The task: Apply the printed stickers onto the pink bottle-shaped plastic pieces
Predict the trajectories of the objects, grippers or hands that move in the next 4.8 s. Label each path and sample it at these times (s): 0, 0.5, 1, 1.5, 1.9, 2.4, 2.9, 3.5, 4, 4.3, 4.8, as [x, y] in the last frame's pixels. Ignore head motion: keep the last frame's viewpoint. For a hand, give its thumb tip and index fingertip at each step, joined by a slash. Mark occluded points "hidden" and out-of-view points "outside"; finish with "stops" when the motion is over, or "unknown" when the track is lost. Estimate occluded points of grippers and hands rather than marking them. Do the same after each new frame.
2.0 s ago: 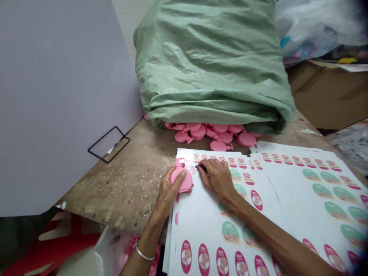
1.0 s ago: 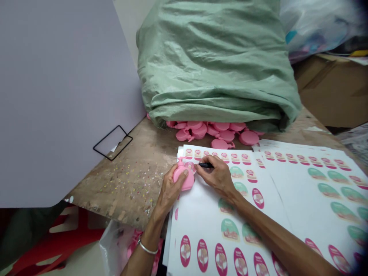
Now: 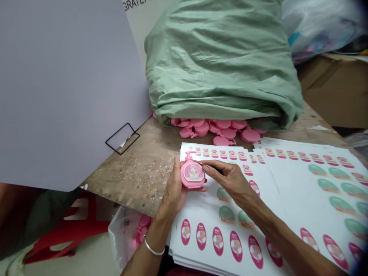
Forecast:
pink plastic bottle piece: [193, 174] [193, 173] [192, 174] [192, 173] [196, 176] [155, 160] stops
pink plastic bottle piece: [221, 141] [221, 141] [221, 141] [221, 141] [221, 141] [221, 140] [228, 138] [187, 197] [184, 196] [188, 196] [179, 197]
small black blade tool: [214, 169] [214, 168] [213, 168] [214, 167] [204, 161] [236, 138] [252, 132] [274, 201] outside outside [231, 195]
white printed sticker sheet: [223, 201] [223, 201] [223, 201] [223, 201] [223, 201] [223, 201] [223, 201] [226, 197] [310, 218] [343, 211] [334, 205]
round pink printed sticker: [194, 173] [194, 172] [192, 173] [192, 172] [197, 175] [156, 160] stops
left hand: [179, 157]/[197, 160] [179, 157]/[196, 159] [177, 157]/[194, 159] [183, 156]/[196, 159] [190, 172]/[185, 160] [158, 153]/[157, 156] [176, 147]/[175, 145] [197, 192]/[192, 185] [198, 196]/[188, 182] [199, 191]/[192, 183] [188, 191]/[184, 185]
right hand: [202, 167]/[198, 165] [201, 167]/[198, 164] [200, 167]/[197, 165] [199, 166]/[196, 166] [187, 174]/[200, 147] [233, 140]/[232, 139] [243, 135]/[241, 131] [259, 196]/[265, 195] outside outside [225, 194]/[225, 196]

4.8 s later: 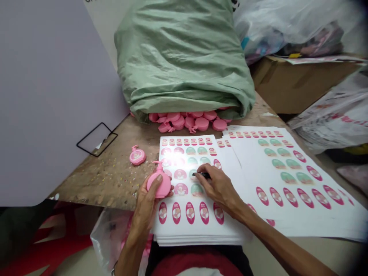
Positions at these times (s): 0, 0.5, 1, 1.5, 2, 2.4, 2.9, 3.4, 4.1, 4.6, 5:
pink plastic bottle piece: [159, 185] [164, 197] [163, 196] [166, 195] [179, 197] [177, 193] [178, 190] stops
small black blade tool: [203, 175] [195, 186] [194, 186] [195, 184] [192, 178] [196, 179] [201, 180] stops
round pink printed sticker: [181, 189] [181, 189] [181, 188] [188, 173] [186, 166] [182, 174] [180, 186] [179, 189] stops
left hand: [165, 176]/[164, 173] [170, 187]/[171, 184] [168, 187]/[169, 183] [162, 187]/[172, 183] [179, 187]/[186, 186] [175, 179]/[177, 175] [172, 177]/[180, 174] [171, 178]/[179, 174] [167, 175]/[180, 173] stops
right hand: [198, 174]/[199, 176] [192, 184]/[194, 186] [188, 186]/[193, 188] [195, 172]/[198, 180] [193, 167]/[196, 180] [192, 172]/[194, 179] [188, 182]/[185, 179] [186, 184]/[184, 180] stops

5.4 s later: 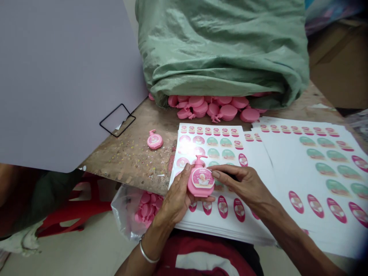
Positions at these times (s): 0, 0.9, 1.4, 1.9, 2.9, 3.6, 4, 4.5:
pink plastic bottle piece: [201, 181] [200, 180] [200, 180] [202, 182] [135, 151] stops
pink plastic bottle piece: [250, 115] [250, 115] [250, 115] [250, 115] [255, 112] [174, 164] [175, 161] [180, 158]
small black blade tool: [228, 175] [225, 175] [225, 175] [217, 161] hidden [201, 159] [197, 174] [197, 177]
round pink printed sticker: [203, 179] [201, 180] [200, 180] [202, 181] [134, 150] stops
left hand: [190, 164]/[203, 164] [190, 163]/[203, 163] [189, 163]/[202, 163] [214, 187]/[206, 170] [157, 151]/[157, 147] [174, 153]/[176, 147] [181, 151]/[182, 149] [187, 148]/[188, 149]
right hand: [210, 175]/[206, 170] [208, 175]/[205, 170] [208, 173]/[206, 169] [199, 174]/[211, 149] [246, 114]/[260, 113] [189, 161]/[187, 157] [195, 174]/[196, 175] [194, 175]/[194, 178]

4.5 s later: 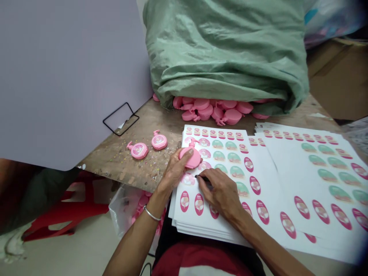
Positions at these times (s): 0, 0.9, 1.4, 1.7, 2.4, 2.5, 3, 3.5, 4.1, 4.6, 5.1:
pink plastic bottle piece: [190, 158] [200, 162] [202, 163] [201, 163] [202, 162] [202, 162] [182, 169] [163, 154] [160, 155] stops
pink plastic bottle piece: [232, 117] [232, 117] [232, 117] [232, 117] [232, 117] [232, 117] [232, 117] [231, 117] [192, 157] [191, 162] [188, 160]
small black blade tool: [204, 179] [227, 161] [227, 162] [227, 161] [226, 160] [226, 160] [235, 139] [232, 146] [228, 156] [219, 164] [219, 165]
round pink printed sticker: [188, 179] [202, 162] [202, 162] [201, 162] [202, 162] [201, 163] [181, 168] [162, 153] stops
left hand: [195, 149]/[194, 150] [189, 147]/[202, 149] [191, 148]/[204, 149] [190, 146]/[204, 149] [206, 156]/[208, 150] [209, 161]/[207, 151] [186, 161]/[185, 158] [169, 147]/[165, 142] [200, 155]/[199, 153] [199, 157]/[193, 153] [191, 152]/[187, 149]
right hand: [200, 176]/[200, 180] [214, 159]/[210, 156] [214, 160]/[210, 155] [213, 159]/[209, 156] [212, 159]/[210, 156] [213, 159]/[210, 155] [218, 142]/[226, 128] [233, 114]/[238, 112] [217, 155]/[217, 153] [218, 162]/[218, 165] [212, 164]/[218, 167]

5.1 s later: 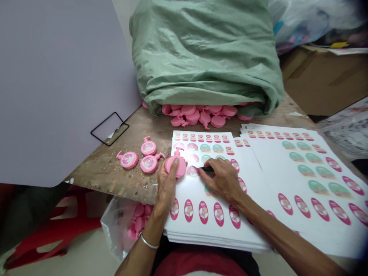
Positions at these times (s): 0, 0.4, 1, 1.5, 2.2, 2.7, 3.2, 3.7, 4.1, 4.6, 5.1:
pink plastic bottle piece: [176, 166] [183, 168] [185, 168] [186, 167] [188, 171] [153, 165] [145, 163] stops
pink plastic bottle piece: [218, 121] [218, 121] [218, 121] [218, 121] [218, 121] [217, 119] [217, 126] [162, 159] [174, 154] stops
small black blade tool: [207, 169] [212, 163] [208, 165] [209, 164] [206, 149] [227, 119] [228, 125] [193, 165] [192, 169] stops
round pink printed sticker: [193, 171] [189, 167] [186, 168] [186, 166] [188, 169] [153, 164] [145, 162] stops
left hand: [178, 159]/[176, 156] [172, 157]/[180, 155] [173, 157]/[182, 153] [173, 156]/[182, 153] [193, 169]/[189, 158] [154, 158]/[152, 159] [172, 153]/[175, 155] [164, 152]/[165, 151] [177, 149]/[177, 148] stops
right hand: [200, 169]/[206, 171] [201, 163]/[197, 161] [196, 164]/[193, 160] [197, 163]/[194, 159] [190, 160]/[201, 137] [220, 120]/[227, 122] [212, 134]/[221, 124] [190, 163]/[192, 164] [188, 167]/[190, 171] stops

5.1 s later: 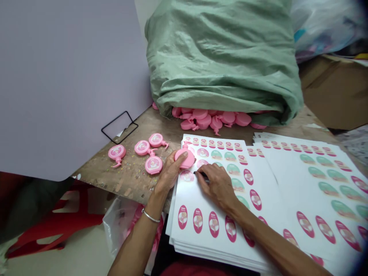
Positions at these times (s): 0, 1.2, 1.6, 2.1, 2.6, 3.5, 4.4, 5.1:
pink plastic bottle piece: [185, 159] [194, 169] [195, 169] [193, 169] [193, 168] [158, 160] [161, 159] [161, 159]
pink plastic bottle piece: [243, 119] [243, 119] [243, 119] [243, 119] [243, 119] [221, 125] [195, 168] [196, 169]
small black blade tool: [202, 175] [219, 165] [218, 165] [216, 166] [215, 162] [231, 130] [217, 162] [220, 165]
round pink printed sticker: [187, 176] [196, 167] [196, 168] [193, 169] [193, 168] [158, 159] [162, 158] [162, 158]
left hand: [189, 153]/[188, 151] [184, 155]/[195, 155] [185, 154]/[197, 156] [184, 154]/[195, 156] [199, 168]/[197, 157] [164, 155]/[160, 145] [201, 161]/[197, 160] [200, 158]/[197, 159]
right hand: [199, 172]/[200, 176] [206, 164]/[202, 161] [205, 165]/[201, 163] [203, 166]/[201, 162] [207, 161]/[208, 154] [229, 131]/[230, 134] [215, 162]/[217, 165] [213, 163]/[217, 167]

